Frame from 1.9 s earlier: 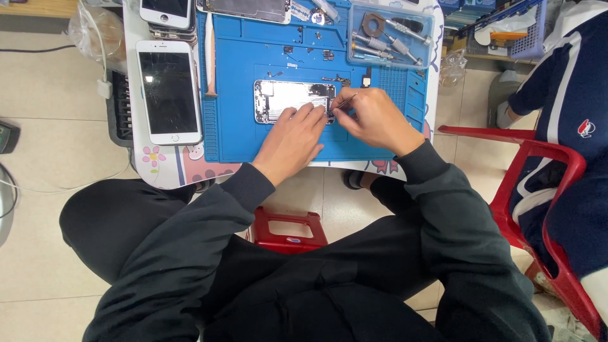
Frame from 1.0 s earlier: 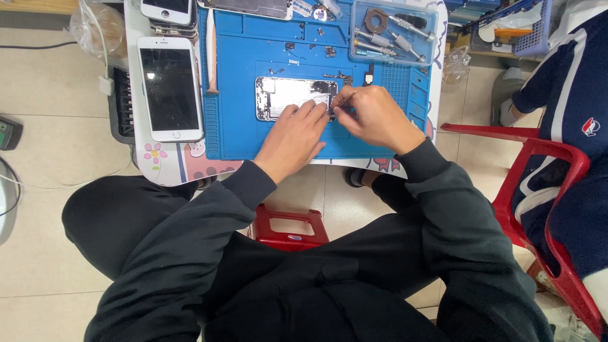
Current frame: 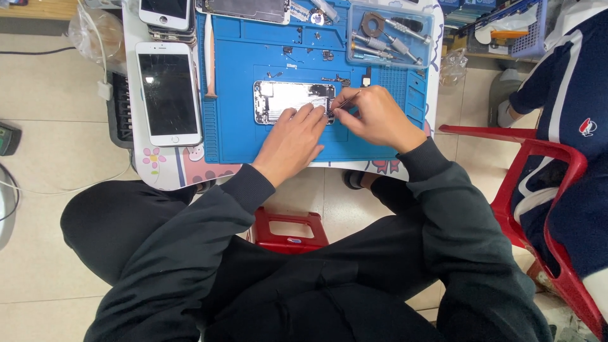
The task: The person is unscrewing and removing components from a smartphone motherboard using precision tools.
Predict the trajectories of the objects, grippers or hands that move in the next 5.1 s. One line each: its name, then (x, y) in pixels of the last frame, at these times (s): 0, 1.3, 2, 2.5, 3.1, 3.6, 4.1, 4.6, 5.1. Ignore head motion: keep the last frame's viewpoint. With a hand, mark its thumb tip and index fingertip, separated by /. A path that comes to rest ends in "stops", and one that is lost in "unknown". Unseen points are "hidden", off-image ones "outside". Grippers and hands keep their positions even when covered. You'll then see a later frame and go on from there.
metal tweezers: (347, 102) (351, 95) (353, 93) (346, 105) (362, 112) (365, 106) (379, 107) (365, 111) (365, 117)
small thin phone component: hidden hidden hidden hidden hidden hidden (336, 124) (320, 128) (320, 132)
left hand: (320, 146)/(325, 119) (317, 144)/(324, 119) (315, 139)/(325, 118) (315, 139)/(325, 119) (314, 139)/(324, 119) (316, 141)/(325, 119) (323, 126)/(328, 116) (308, 127)/(313, 128) (305, 131)/(309, 133)
right hand: (338, 110)/(336, 111) (337, 107)/(335, 111) (337, 106)/(337, 116) (338, 113)/(335, 113) (343, 113)/(337, 111) (344, 110)/(338, 107) (347, 119)/(341, 117) (333, 124)/(328, 121) (334, 129)/(327, 125)

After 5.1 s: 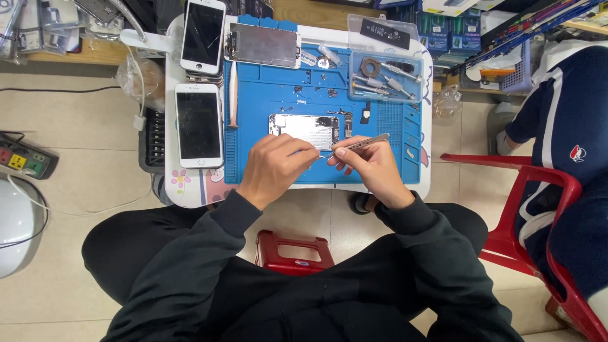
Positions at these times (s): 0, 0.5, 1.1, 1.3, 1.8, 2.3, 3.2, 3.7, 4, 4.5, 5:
metal tweezers: (364, 143) (365, 162) (360, 170) (359, 170) (360, 168) (358, 158) (356, 156) (353, 155) (352, 154) (350, 154) (347, 154)
small thin phone component: (325, 156) (325, 141) (322, 146) (322, 146) (322, 146) (320, 145) (319, 143) (315, 144) (314, 143) stops
left hand: (312, 154)/(316, 156) (313, 146)/(316, 145) (312, 144)/(316, 145) (312, 145)/(316, 146) (315, 145)/(318, 144) (311, 144)/(315, 145) (309, 143)/(314, 139) (305, 139)/(308, 138) (304, 140)/(306, 140) (304, 139)/(307, 140) (298, 135)/(305, 140)
right hand: (337, 153)/(332, 150) (336, 146)/(331, 147) (332, 157)/(328, 161) (330, 158)/(327, 161) (330, 154)/(326, 157) (327, 148)/(325, 149) (327, 146)/(322, 147) (325, 144)/(320, 145) (324, 145)/(319, 146) (322, 146)/(317, 146) (320, 146)/(314, 147)

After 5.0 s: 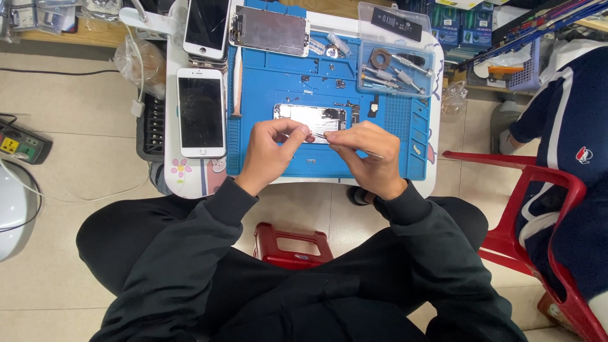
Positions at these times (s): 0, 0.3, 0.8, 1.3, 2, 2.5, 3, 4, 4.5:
metal tweezers: (358, 148) (353, 146) (306, 154) (303, 155) (305, 155) (305, 155) (331, 139) (421, 142) (419, 125)
small thin phone component: (318, 136) (314, 135) (291, 153) (289, 155) (288, 155) (287, 155) (290, 156) hidden hidden
left hand: (307, 127)/(313, 133) (295, 118)/(309, 129) (277, 132)/(280, 122) (278, 135)/(280, 124) (279, 137)/(278, 125) (281, 138)/(277, 126) (282, 139)/(276, 125) (336, 159)/(335, 139) (334, 159)/(334, 140)
right hand: (330, 139)/(324, 140) (327, 138)/(321, 139) (296, 151)/(294, 150) (296, 155)/(292, 153) (296, 156)/(291, 153) (296, 157)/(291, 154) (327, 140)/(321, 135) (405, 143)/(404, 138) (419, 87)/(417, 85)

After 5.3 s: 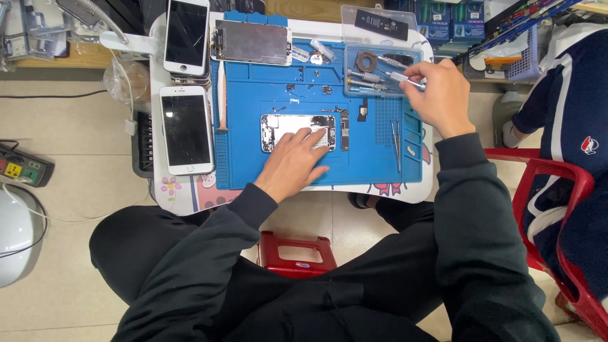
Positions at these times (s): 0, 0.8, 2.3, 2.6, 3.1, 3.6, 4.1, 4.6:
silver precision screwdriver: (407, 81) (362, 137) (334, 139) stops
right hand: (403, 83)/(406, 75) (353, 135)/(356, 135) (337, 142)/(336, 140) (335, 148)/(335, 143) (339, 141)/(341, 143) stops

